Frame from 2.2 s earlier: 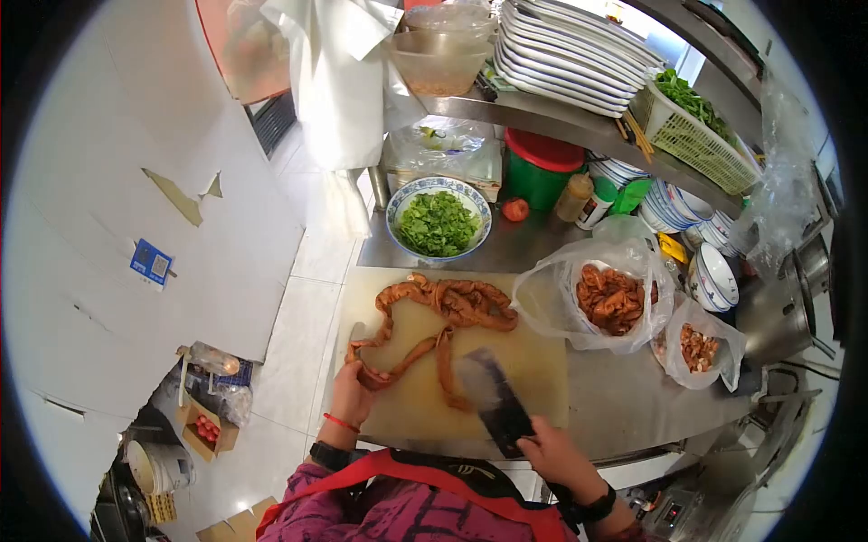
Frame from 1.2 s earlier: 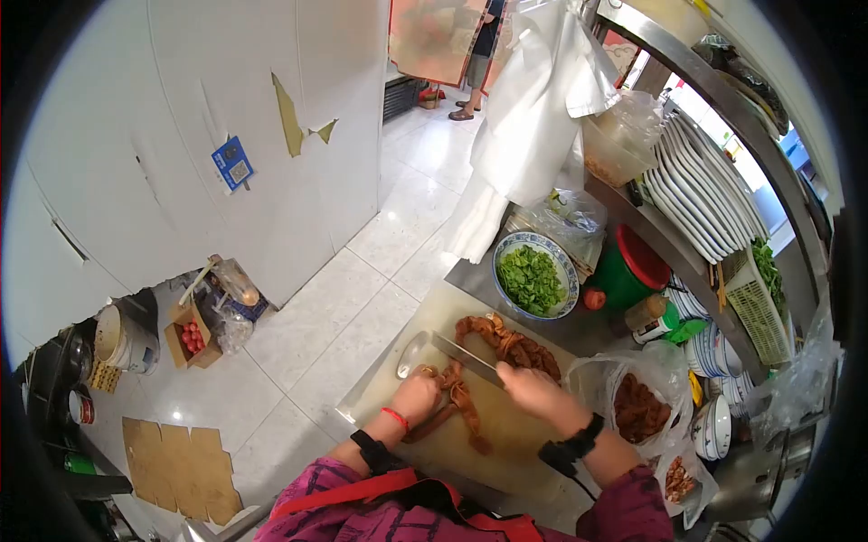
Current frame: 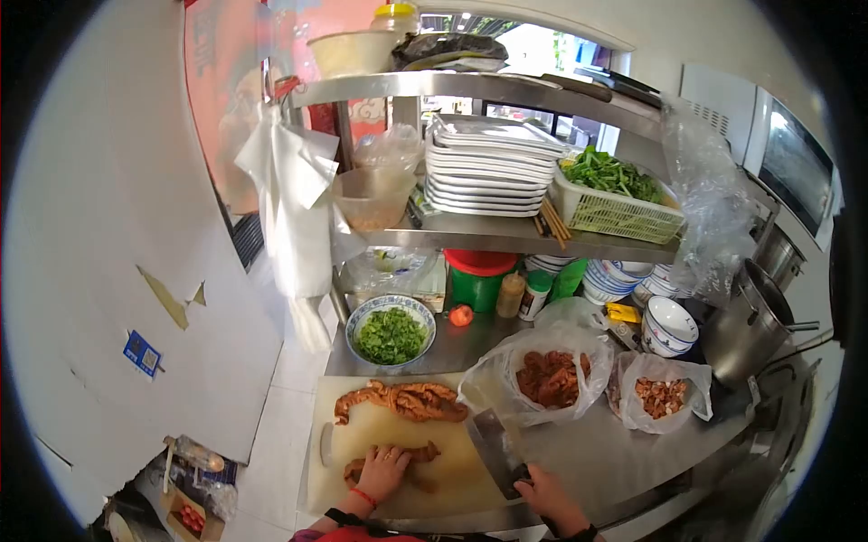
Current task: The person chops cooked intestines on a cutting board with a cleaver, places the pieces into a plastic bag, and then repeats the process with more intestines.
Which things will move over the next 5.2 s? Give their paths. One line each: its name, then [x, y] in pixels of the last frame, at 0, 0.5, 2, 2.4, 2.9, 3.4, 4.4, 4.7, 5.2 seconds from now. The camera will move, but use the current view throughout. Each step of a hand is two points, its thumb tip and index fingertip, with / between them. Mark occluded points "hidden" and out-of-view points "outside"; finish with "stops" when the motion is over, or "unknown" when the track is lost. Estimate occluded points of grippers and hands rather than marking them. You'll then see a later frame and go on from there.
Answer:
steel cleaver: [495, 447] [525, 451] [528, 458] [533, 457] [523, 459] [499, 461] [449, 447] [454, 451] [436, 442]
thin cooked intestine strip: [396, 463] [399, 440] [373, 434] [353, 402] [388, 466] [391, 465] [381, 468] [376, 464] [373, 469]
left hand: [400, 469]/[409, 455] [399, 440]/[398, 442] [372, 424]/[371, 404] [353, 417]/[360, 397] [442, 476]/[436, 448] [442, 470]/[444, 463] [440, 470]/[444, 461] [425, 468]/[428, 456] [425, 473]/[431, 462]
right hand: [516, 485]/[526, 476] [537, 486]/[544, 475] [538, 493]/[544, 483] [544, 490]/[547, 479] [538, 492]/[543, 483] [516, 499]/[523, 489] [472, 488]/[474, 477] [471, 492]/[477, 481] [455, 477]/[461, 466]

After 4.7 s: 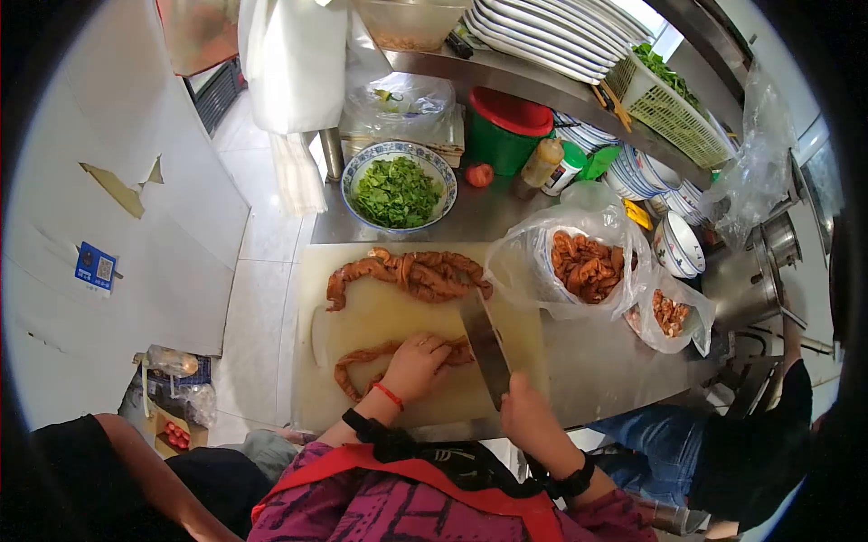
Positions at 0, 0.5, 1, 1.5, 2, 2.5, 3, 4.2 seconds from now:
steel cleaver: [486, 347] [460, 332] [459, 352] [451, 327] [424, 306] [427, 346] [418, 339] [402, 309]
thin cooked intestine strip: [387, 363] [380, 368] [376, 365] [370, 368] [363, 368] [366, 370] [368, 371] [377, 371]
left hand: [447, 366]/[451, 351] [444, 371]/[451, 357] [435, 372]/[438, 357] [425, 378]/[431, 359] [425, 376]/[432, 362] [414, 381]/[418, 365] [403, 388]/[409, 365] [389, 383]/[389, 367]
right hand: [506, 399]/[513, 386] [483, 379]/[489, 364] [487, 400]/[490, 388] [472, 380]/[478, 367] [448, 361]/[455, 345] [454, 391]/[458, 376] [450, 392]/[455, 377] [423, 365]/[428, 350]

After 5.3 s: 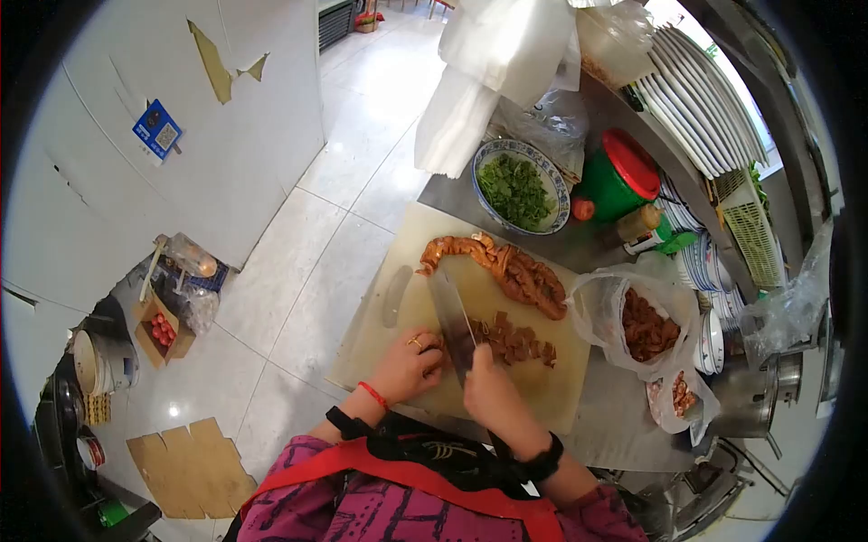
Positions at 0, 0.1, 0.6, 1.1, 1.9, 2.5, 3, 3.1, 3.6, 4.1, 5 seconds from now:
steel cleaver: [452, 318] [448, 301] [464, 314] [443, 314] [461, 325] [433, 294] [459, 343] [482, 341] [503, 346] [469, 337] [463, 343]
thin cooked intestine strip: [437, 347] [440, 347] [438, 353] [438, 349] [437, 360] [431, 359] [426, 381] [438, 385] [433, 368] [427, 370] [440, 376]
left hand: [437, 369]/[440, 360] [438, 369]/[443, 359] [442, 370]/[442, 352] [442, 369]/[446, 357] [432, 381]/[433, 362] [435, 376]/[436, 366] [416, 393]/[419, 379] [422, 395]/[426, 382] [454, 387]/[464, 372] [457, 389]/[467, 375] [434, 391]/[442, 381]
right hand: [470, 376]/[479, 360] [467, 362]/[476, 346] [490, 369]/[500, 351] [482, 356]/[486, 342] [489, 378]/[498, 364] [461, 349]/[468, 332] [487, 389]/[494, 372] [503, 386]/[511, 368] [523, 397]/[534, 378] [498, 390]/[502, 377] [483, 396]/[494, 381]

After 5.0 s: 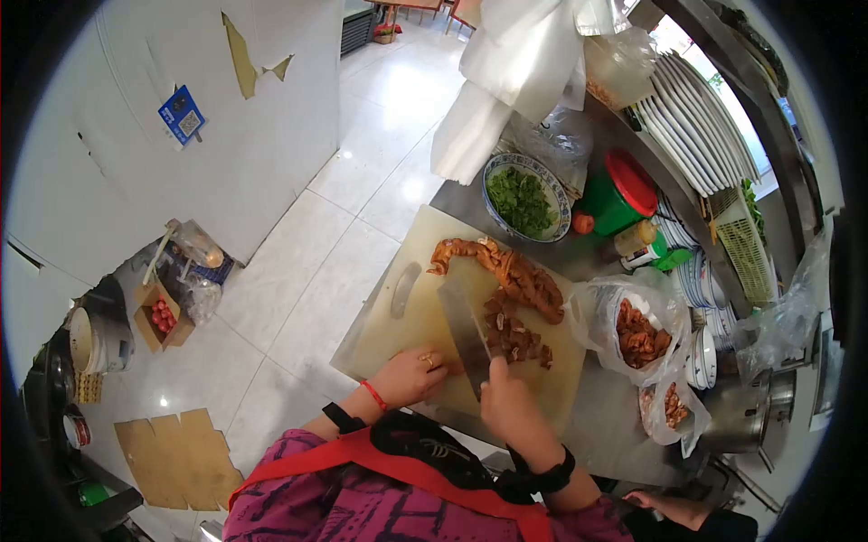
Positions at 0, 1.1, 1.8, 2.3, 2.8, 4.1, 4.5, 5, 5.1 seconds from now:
steel cleaver: [467, 335] [469, 311] [440, 341] [439, 323] [460, 315] [531, 355] [527, 351] [652, 421] [678, 442]
thin cooked intestine strip: [442, 367] [440, 364] [429, 366] [419, 371] [439, 360] hidden hidden hidden hidden
chopped intestine pieces: [513, 336] [513, 336] [513, 336] [513, 336] [513, 336] [514, 332] [509, 329] [654, 389] [683, 413]
left hand: [436, 381]/[444, 372] [432, 380]/[445, 367] [424, 382]/[433, 369] [411, 385]/[418, 374] [426, 381]/[434, 371] [537, 365]/[538, 313] [534, 355]/[533, 319] [678, 414]/[699, 390] [692, 437]/[709, 414]
right hand: [483, 386]/[494, 372] [479, 360]/[488, 349] [464, 391]/[473, 379] [458, 373]/[469, 359] [475, 374]/[485, 357] [523, 390]/[531, 375] [517, 391]/[529, 380] [638, 444]/[644, 439] [669, 451]/[673, 449]

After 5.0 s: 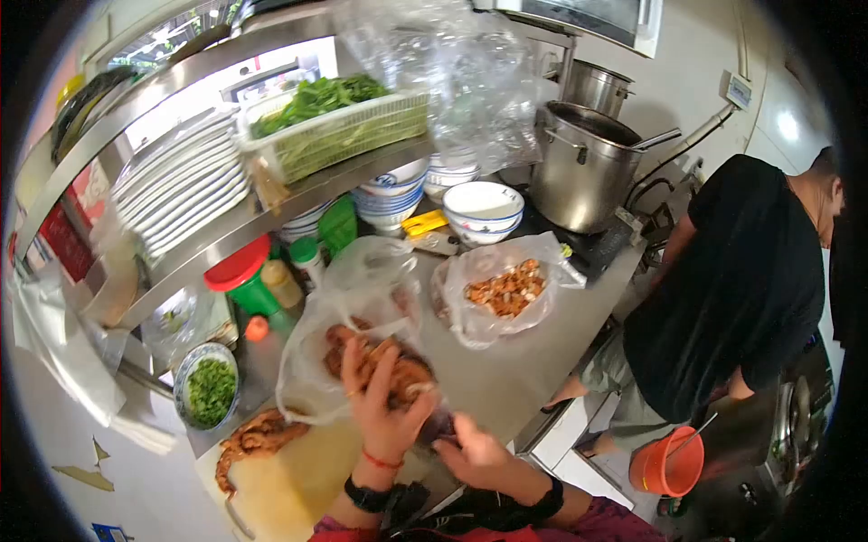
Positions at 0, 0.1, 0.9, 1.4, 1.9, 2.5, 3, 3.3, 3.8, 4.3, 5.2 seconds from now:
steel cleaver: [427, 409] [508, 353] [541, 294] [548, 311] [433, 394] [379, 458] [396, 437] [395, 428] [389, 431] [407, 431] [366, 447]
thick cooked intestine length: [258, 436] [258, 436] [258, 436] [258, 436] [253, 444] [231, 433] [186, 434] [284, 492] [289, 494] [294, 483] [285, 501]
chopped intestine pieces: [400, 377] [489, 310] [502, 279] stops
left hand: [423, 386]/[395, 350] [516, 325]/[495, 288] [531, 272]/[533, 261] [491, 284]/[485, 266] [242, 465]/[234, 459] [196, 427]/[196, 418] [115, 436]/[114, 420] [221, 533]/[222, 529] [249, 510]/[230, 502] [303, 460]/[306, 450] [334, 464]/[320, 450]
right hand: [438, 445]/[447, 425] [508, 376]/[515, 361] [546, 305]/[540, 291] [566, 344]/[561, 329] [461, 436]/[460, 411] [416, 496]/[417, 477] [431, 473]/[430, 452] [430, 463]/[427, 441] [425, 465]/[422, 449] [438, 464]/[436, 447] [408, 478]/[405, 464]

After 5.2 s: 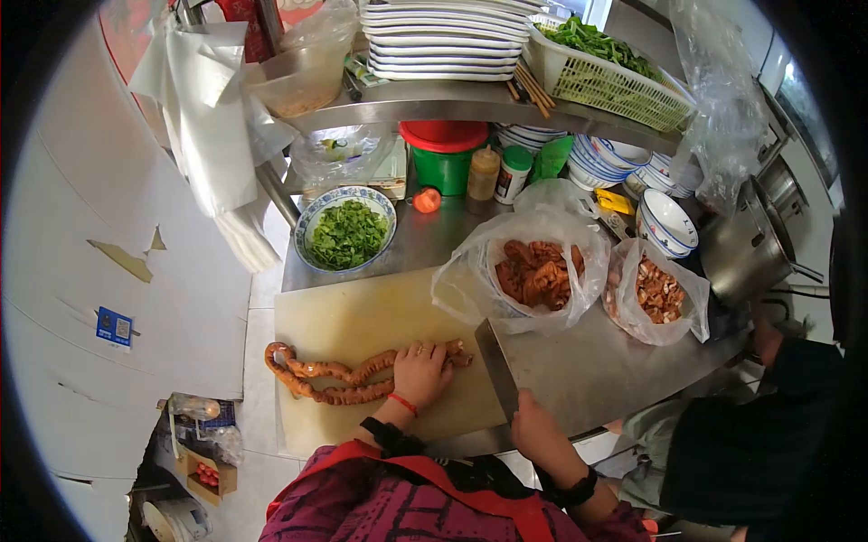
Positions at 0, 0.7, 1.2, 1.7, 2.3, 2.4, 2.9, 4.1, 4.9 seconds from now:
steel cleaver: [498, 369] [459, 345] [445, 308] [449, 352] [439, 351] [438, 353] [434, 351] [417, 328] [403, 361]
thick cooked intestine length: [359, 377] [338, 376] [333, 375] [326, 374] [320, 377] [321, 376] [314, 376] [300, 377] [297, 376]
left hand: [448, 368]/[444, 348] [445, 372]/[449, 352] [446, 376]/[449, 352] [435, 382]/[440, 358] [426, 383]/[430, 364] [426, 383]/[431, 365] [412, 387]/[415, 363] [399, 387]/[401, 365] [389, 390]/[387, 374]
right hand: [518, 416]/[522, 403] [483, 395]/[487, 379] [466, 359]/[471, 345] [474, 394]/[476, 381] [463, 394]/[471, 380] [459, 393]/[466, 380] [455, 395]/[466, 380] [428, 375]/[437, 359] [425, 404]/[432, 382]

